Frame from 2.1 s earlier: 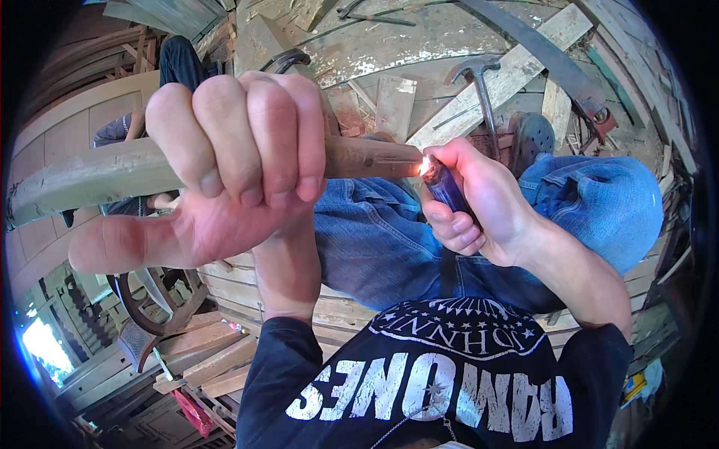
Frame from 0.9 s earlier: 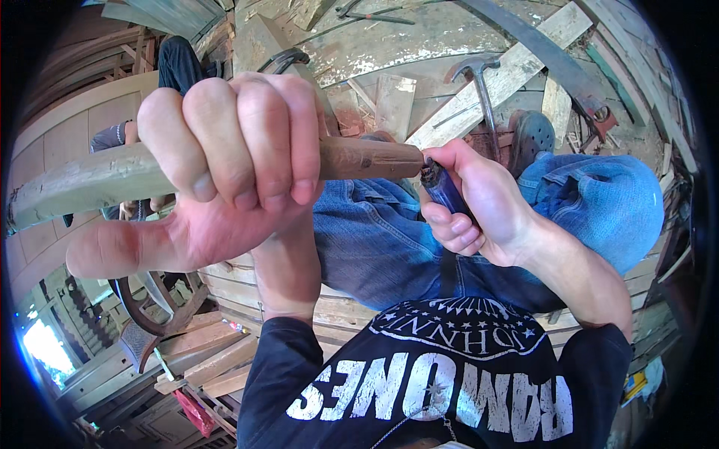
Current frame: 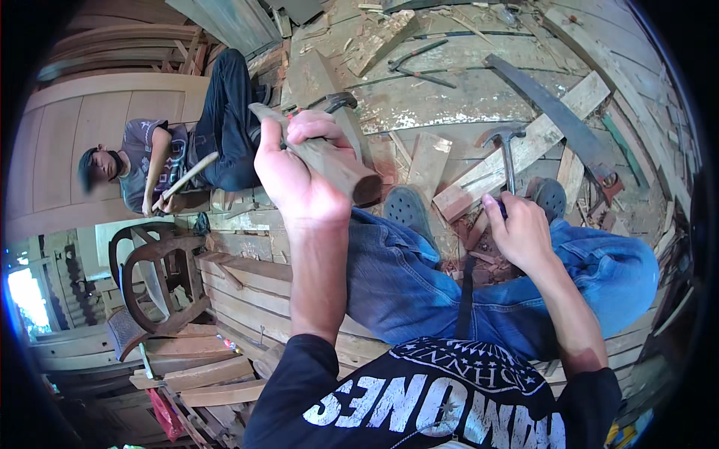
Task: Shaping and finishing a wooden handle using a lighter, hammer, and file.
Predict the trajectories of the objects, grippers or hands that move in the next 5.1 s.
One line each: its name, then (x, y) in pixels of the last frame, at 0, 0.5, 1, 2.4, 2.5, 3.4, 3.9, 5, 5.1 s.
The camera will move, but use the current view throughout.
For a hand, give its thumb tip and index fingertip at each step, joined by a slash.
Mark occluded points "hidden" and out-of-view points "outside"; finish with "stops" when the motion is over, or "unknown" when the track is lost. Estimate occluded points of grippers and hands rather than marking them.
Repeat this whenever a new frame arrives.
wooden handle: (320, 155) (295, 162) (335, 110) (325, 159) (324, 160) (380, 134) (384, 127) (429, 177) (451, 180)
blue lighter: (500, 208) hidden hidden (449, 210) (448, 211) hidden hidden hidden hidden
thin metal file: (473, 182) (473, 182) (473, 182) (473, 182) (473, 182) hidden hidden (507, 211) (516, 218)
left hand: (277, 110)/(287, 131) (259, 144)/(277, 133) (278, 109)/(316, 86) (259, 150)/(283, 146) (260, 151)/(283, 147) (341, 105)/(393, 110) (344, 105)/(391, 110) (402, 156)/(425, 160) (424, 159)/(447, 164)
right hand: (489, 196)/(504, 210) (473, 250)/(484, 235) (483, 232)/(489, 235) (450, 216)/(462, 204) (449, 215)/(461, 203) (483, 186)/(488, 178) (486, 178)/(488, 169) (547, 199)/(521, 188) (539, 202)/(519, 195)

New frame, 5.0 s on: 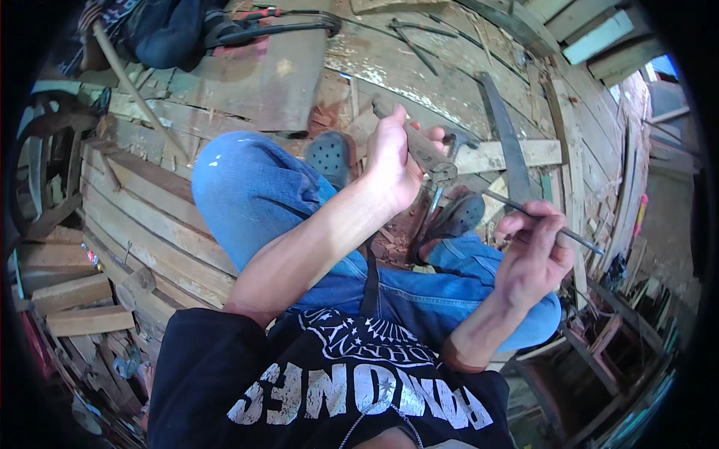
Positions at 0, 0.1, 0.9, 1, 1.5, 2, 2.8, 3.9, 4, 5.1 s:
wooden handle: (413, 140) (426, 153) (437, 172) (434, 172) (433, 172) (433, 171) (433, 171) (430, 174) (431, 175) (424, 175)
thin metal file: (539, 220) (540, 227) (522, 214) (519, 206) (465, 215) (463, 212) (462, 214) (457, 209) (458, 209) (460, 189)
left hand: (398, 106)/(419, 123) (411, 120)/(430, 138) (425, 146)/(438, 160) (424, 147)/(435, 160) (419, 148)/(434, 161) (422, 148)/(438, 159) (418, 147)/(438, 161) (421, 154)/(439, 169) (421, 156)/(441, 172) (418, 152)/(405, 169)
right hand: (559, 225)/(532, 203) (551, 223)/(524, 207) (524, 210)/(502, 214) (516, 215)/(497, 230) (472, 225)/(470, 238) (471, 221)/(473, 234) (473, 220)/(478, 242) (473, 217)/(487, 229) (474, 217)/(488, 228) (487, 194)/(496, 199)

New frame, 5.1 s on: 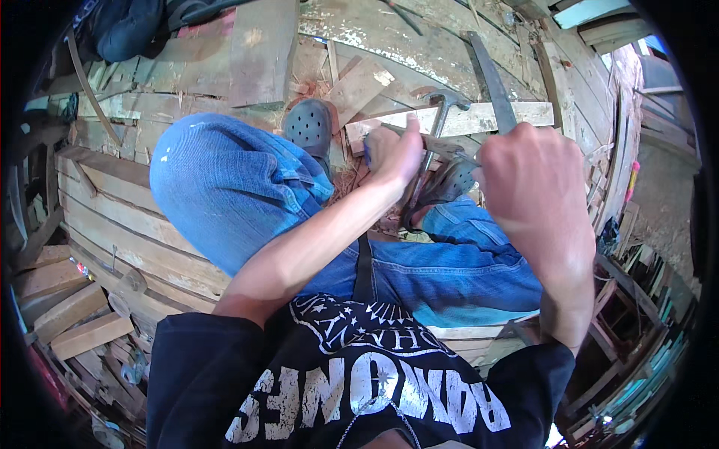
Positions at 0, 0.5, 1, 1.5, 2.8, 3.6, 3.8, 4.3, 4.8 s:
wooden handle: (418, 140) (437, 174) (434, 149) (446, 136) (440, 138) (429, 122) (438, 129) (435, 122) (445, 136)
claw hammer: (431, 140) (431, 140) (431, 140) (464, 126) (625, 215) (615, 238) (619, 271) (610, 334) (620, 326)
thin metal file: (477, 163) (464, 165) (482, 127) (474, 122) (491, 120) (473, 91) (480, 101) (473, 93) (479, 111)
left hand: (410, 117)/(396, 134) (466, 162)/(479, 152) (470, 135)/(475, 131) (458, 123)/(460, 120) (470, 125)/(474, 122) (471, 112)/(468, 109) (471, 119)/(471, 119) (466, 113)/(471, 114) (464, 123)/(472, 124)
right hand: (498, 165)/(508, 170) (497, 154)/(504, 142) (475, 104)/(486, 111) (442, 130)/(439, 145) (619, 278)/(591, 318) (610, 287)/(576, 320) (601, 312)/(570, 337) (588, 345)/(559, 358) (584, 300)/(559, 320)

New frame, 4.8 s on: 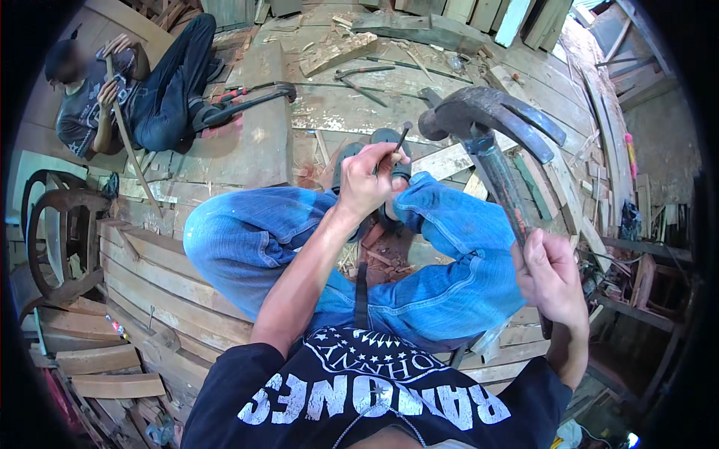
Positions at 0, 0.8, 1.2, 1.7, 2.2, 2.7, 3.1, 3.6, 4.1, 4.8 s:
wooden handle: (383, 168) (386, 168) (393, 169) (386, 171) (380, 164) (390, 63) (366, 52) (408, 58) (384, 51) (388, 55)
claw hammer: (502, 185) (491, 171) (553, 146) (536, 161) (594, 186) (532, 81) (463, 148) (454, 171) (444, 196) (444, 196)
thin metal file: (401, 140) (407, 149) (420, 141) (408, 142) (396, 80) outside outside outside outside (388, 11)
left hand: (394, 154)/(399, 152) (397, 159)/(405, 154) (409, 160)/(408, 150) (409, 177)/(398, 155) (405, 163)/(394, 160) (420, 62)/(398, 62) (386, 34)/(376, 40) (425, 47)/(409, 48) (395, 35)/(386, 38) (395, 40)/(395, 51)
right hand: (533, 233)/(529, 272) (529, 215)/(534, 265) (579, 205)/(554, 250) (565, 219)/(541, 266) (607, 252)/(566, 285) (553, 139)/(532, 172) (455, 160)/(466, 158) (443, 186)/(449, 189) (440, 155)/(431, 130) (417, 162)/(414, 150)

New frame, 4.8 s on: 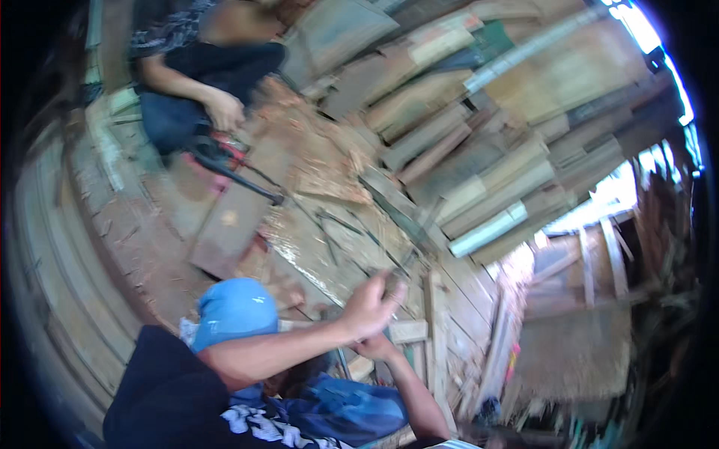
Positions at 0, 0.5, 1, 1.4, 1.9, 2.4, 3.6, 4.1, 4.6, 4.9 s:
wooden handle: (388, 286) (378, 289) (387, 298) (387, 297) (387, 296) (388, 299) (384, 338) (364, 355) (345, 349) (343, 346)
thin metal file: (413, 254) (411, 244) (429, 259) (427, 254) (426, 251) (428, 255) (433, 338) (409, 363) (411, 375) (411, 375)
left hand: (403, 286)/(392, 281) (396, 290)/(385, 287) (404, 300)/(389, 293) (403, 299)/(389, 292) (402, 298)/(389, 294) (403, 302)/(390, 292) (387, 346)/(380, 333) (371, 357)/(374, 350) (372, 371)/(370, 367) (370, 371)/(365, 368)
right hand: (342, 343)/(343, 329) (333, 336)/(334, 323) (335, 346)/(335, 330) (334, 350)/(333, 333) (334, 349)/(334, 332) (334, 350)/(334, 336) (466, 324)/(464, 322) (469, 356)/(457, 373) (492, 383)/(454, 395) (493, 381)/(455, 396)

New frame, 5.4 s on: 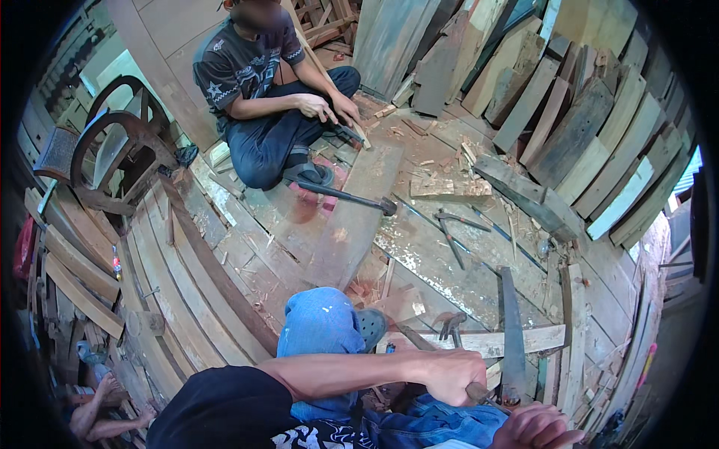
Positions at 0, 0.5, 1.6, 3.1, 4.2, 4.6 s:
wooden handle: (444, 365) (447, 377) (445, 346) (439, 341) (450, 355) (456, 365)
thin metal file: (502, 407) (496, 416) (522, 385) (513, 383) (501, 378) (494, 379)
left hand: (467, 398)/(457, 389) (453, 409)/(446, 397) (486, 367)/(483, 363) (483, 365)/(485, 359) (469, 367)/(482, 360) (479, 375)/(479, 369)
right hand: (590, 434)/(540, 448) (580, 448)/outside (608, 394)/(569, 412) (604, 401)/(562, 418) (591, 388)/(545, 412) (571, 395)/(533, 419)

